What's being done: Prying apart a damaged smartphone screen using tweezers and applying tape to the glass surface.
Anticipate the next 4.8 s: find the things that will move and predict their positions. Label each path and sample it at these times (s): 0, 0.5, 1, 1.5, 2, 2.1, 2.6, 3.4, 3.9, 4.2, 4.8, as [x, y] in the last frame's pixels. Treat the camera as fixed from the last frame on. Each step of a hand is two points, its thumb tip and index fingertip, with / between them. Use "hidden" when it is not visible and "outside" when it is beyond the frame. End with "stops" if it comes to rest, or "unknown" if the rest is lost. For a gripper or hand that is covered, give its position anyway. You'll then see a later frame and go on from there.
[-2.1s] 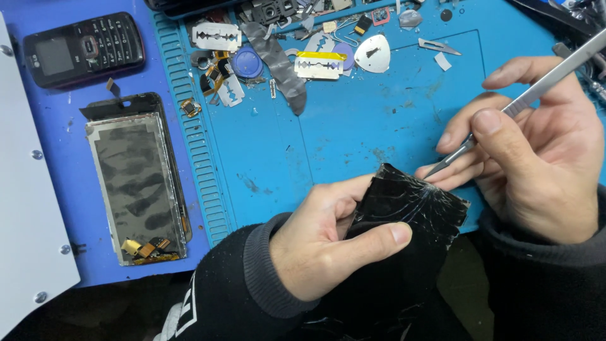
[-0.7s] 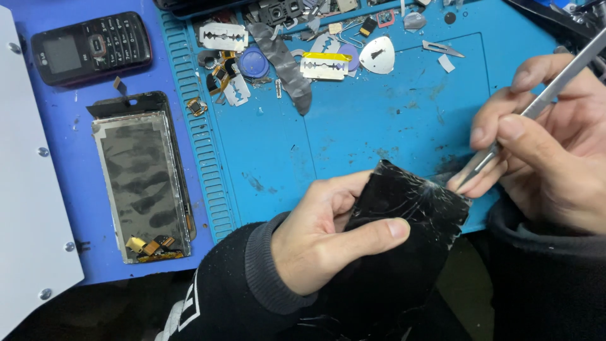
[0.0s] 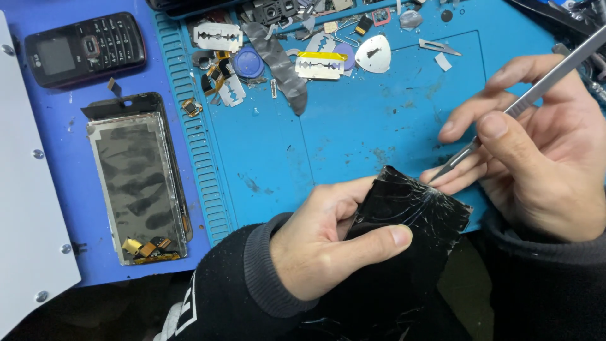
steel scalpel: [521, 104] [525, 108] [525, 109] [528, 109] [541, 110] [539, 111] [525, 104] [525, 102] [525, 102] [524, 103] [517, 102]
left hand: [401, 239]/[405, 230] [400, 245]/[412, 228] [400, 243]/[412, 230] [396, 238]/[408, 229] [395, 233]/[413, 218] [393, 231]/[412, 211] [400, 238]/[406, 230] [401, 237]/[413, 228] [400, 238]/[415, 226] [401, 238]/[414, 227] [400, 239]/[408, 227]
right hand: [491, 119]/[499, 76] [492, 131]/[514, 93] [494, 131]/[514, 94] [499, 130]/[518, 87] [513, 130]/[529, 85] [515, 124]/[529, 73] [495, 120]/[517, 75] [492, 121]/[509, 76] [492, 122]/[508, 75] [492, 122]/[507, 75] [483, 127]/[496, 87]

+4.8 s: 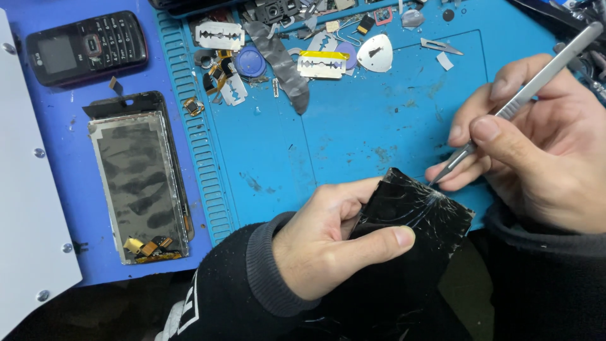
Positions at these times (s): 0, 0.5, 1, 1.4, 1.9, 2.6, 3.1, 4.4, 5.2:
steel scalpel: [516, 104] [516, 107] [517, 111] [519, 113] [533, 100] [519, 108] [514, 105] [513, 111] [519, 110]
right hand: [483, 128]/[496, 90] [489, 130]/[498, 90] [489, 134]/[494, 99] [492, 136]/[496, 99] [510, 111]/[522, 68] [489, 124]/[501, 81] [481, 134]/[492, 89] [482, 134]/[490, 95] [492, 128]/[493, 87]

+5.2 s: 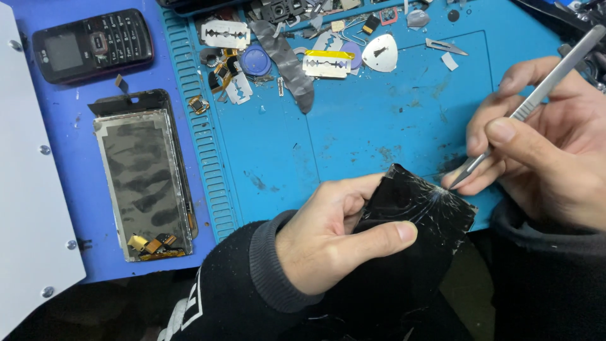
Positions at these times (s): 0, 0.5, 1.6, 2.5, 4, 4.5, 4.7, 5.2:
steel scalpel: [528, 106] [524, 100] [514, 99] [505, 102] [508, 106] [520, 96] stops
left hand: [404, 236]/[415, 220] [406, 240]/[415, 228] [409, 241]/[416, 232] [409, 245]/[416, 235] [406, 228]/[421, 215] [406, 230]/[417, 219] stops
right hand: [500, 124]/[501, 83] [489, 122]/[494, 76] [478, 124]/[479, 82] [476, 134]/[464, 86] [485, 127]/[482, 89] [486, 123]/[489, 74] [488, 123]/[487, 74] [492, 122]/[492, 66]

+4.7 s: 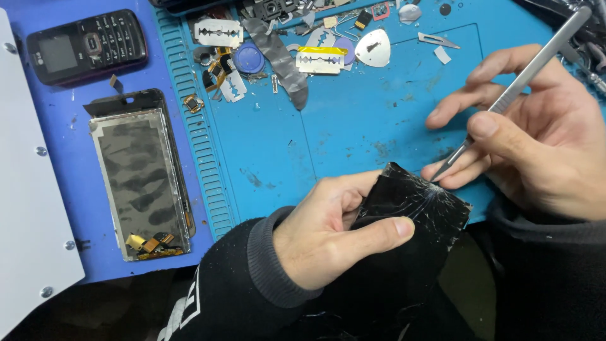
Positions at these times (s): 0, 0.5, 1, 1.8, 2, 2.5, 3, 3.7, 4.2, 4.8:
cracked black phone screen: [394, 251] [393, 249] [393, 250] [387, 243] [384, 241] [386, 244] stops
steel scalpel: [510, 95] [512, 93] [504, 93] [521, 91] [522, 127] [516, 156] [517, 154] [513, 144] [519, 157] [518, 143]
left hand: [401, 233]/[412, 221] [401, 230]/[412, 220] [399, 231]/[409, 222] [395, 222]/[411, 206] [390, 219]/[411, 195] [392, 222]/[411, 199] [395, 224]/[410, 204] [391, 226]/[407, 206] [390, 226]/[405, 206] [394, 228]/[409, 210]
right hand: [479, 121]/[477, 72] [483, 119]/[481, 64] [473, 120]/[471, 73] [504, 106]/[513, 58] [541, 125]/[538, 96] [506, 154]/[516, 139] [484, 159]/[507, 141] [503, 143]/[525, 122] [520, 156]/[533, 131] [516, 144]/[529, 122]

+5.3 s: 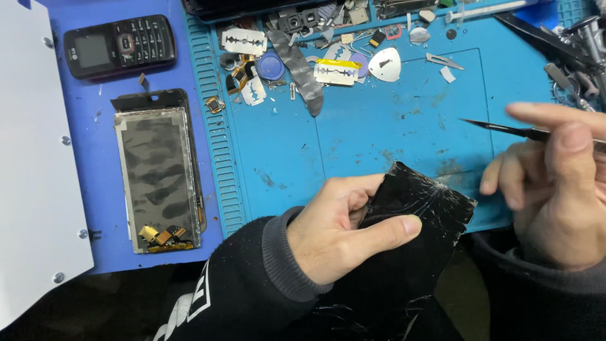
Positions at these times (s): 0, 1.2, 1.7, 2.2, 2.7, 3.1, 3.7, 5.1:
cracked black phone screen: [398, 249] [539, 107] [345, 189] [327, 173] [328, 169] [340, 169] [358, 166] [369, 197]
steel scalpel: [549, 136] outside [497, 196] [492, 174] [490, 167] [508, 145] [555, 123] hidden
left hand: [410, 229]/[414, 223] [256, 198]/[308, 61] [407, 222]/[435, 174] [392, 196]/[407, 137] [395, 192]/[410, 140] [410, 199]/[424, 155] [421, 200]/[421, 213] [424, 244]/[427, 228]
right hand: [581, 129]/[525, 114] outside [463, 183]/[459, 189] [448, 182]/[441, 177] [451, 177]/[447, 173] [457, 160]/[467, 133] [508, 116]/[498, 98] [554, 199]/[573, 131]

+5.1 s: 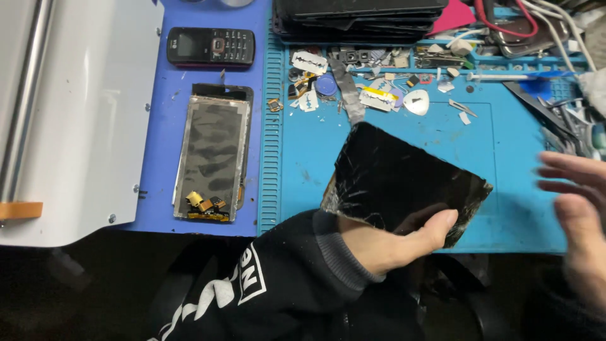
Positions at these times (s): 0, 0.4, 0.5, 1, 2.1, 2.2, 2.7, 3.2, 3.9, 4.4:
cracked black phone screen: [405, 185] [450, 336] [460, 335] outside [294, 202] [288, 196] [283, 182] [287, 184] [220, 214] [222, 214]
white cleaning cloth: [597, 90] [597, 90] [597, 90] [597, 90] outside outside [513, 206] [486, 120] [429, 159] [373, 126]
left hand: [449, 220]/[449, 212] [452, 294]/[476, 278] [428, 336]/[459, 278] outside/[442, 310] [368, 272]/[326, 146] [367, 259]/[328, 146] [356, 248]/[328, 143] [359, 251]/[335, 150] [299, 264]/[262, 172] [297, 266]/[264, 175]
right hand: [540, 206]/[551, 159] [512, 316]/[515, 302] [540, 331]/[542, 320] outside outside outside [507, 244]/[504, 185] [481, 140]/[482, 106] [439, 194]/[428, 150] [388, 147]/[381, 135]

